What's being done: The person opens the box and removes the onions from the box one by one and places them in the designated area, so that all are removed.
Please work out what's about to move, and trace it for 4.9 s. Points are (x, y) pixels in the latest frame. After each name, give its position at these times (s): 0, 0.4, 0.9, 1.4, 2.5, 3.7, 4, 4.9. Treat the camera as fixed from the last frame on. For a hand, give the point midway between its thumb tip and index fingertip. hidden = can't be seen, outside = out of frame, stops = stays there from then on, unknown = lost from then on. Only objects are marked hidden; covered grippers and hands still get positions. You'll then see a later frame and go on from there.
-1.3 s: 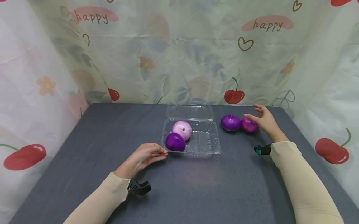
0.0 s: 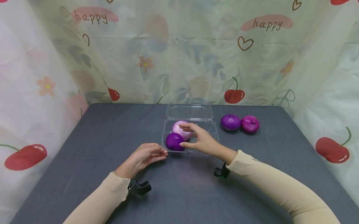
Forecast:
dark purple onion: (175, 142) (175, 142) (175, 142) (175, 142) (182, 134) (218, 122) (226, 123) (238, 128)
right hand: (180, 134) (176, 139) (175, 139) (174, 139) (183, 129) (218, 116) (225, 117) (236, 124)

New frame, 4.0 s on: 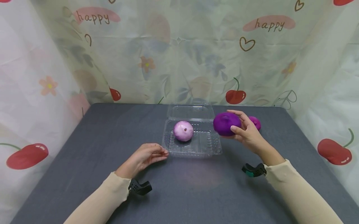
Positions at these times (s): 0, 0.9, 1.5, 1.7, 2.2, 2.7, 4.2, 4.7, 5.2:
dark purple onion: (227, 124) (240, 128) (236, 136) stops
right hand: (227, 117) (237, 124) (233, 131) (233, 132) (234, 133) (236, 134) (238, 131) (242, 121) (224, 107)

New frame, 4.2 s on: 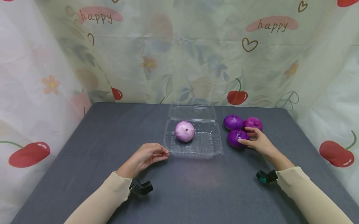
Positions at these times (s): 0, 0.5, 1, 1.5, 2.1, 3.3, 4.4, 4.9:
purple onion with a pale end: (185, 131) (185, 131) (185, 131) (185, 131) (185, 131) (179, 142) (180, 140) (189, 130)
right hand: (240, 132) (244, 122) (226, 107) (204, 112) (187, 121) (180, 137) (181, 138) (187, 127)

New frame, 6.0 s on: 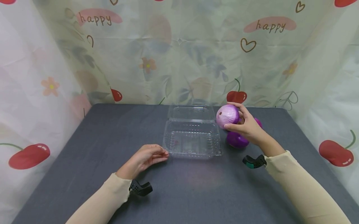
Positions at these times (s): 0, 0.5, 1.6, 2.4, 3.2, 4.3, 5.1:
purple onion with a pale end: (228, 117) (246, 115) (265, 130) (262, 141) stops
right hand: (224, 115) (240, 113) (258, 126) (255, 138) (253, 140) stops

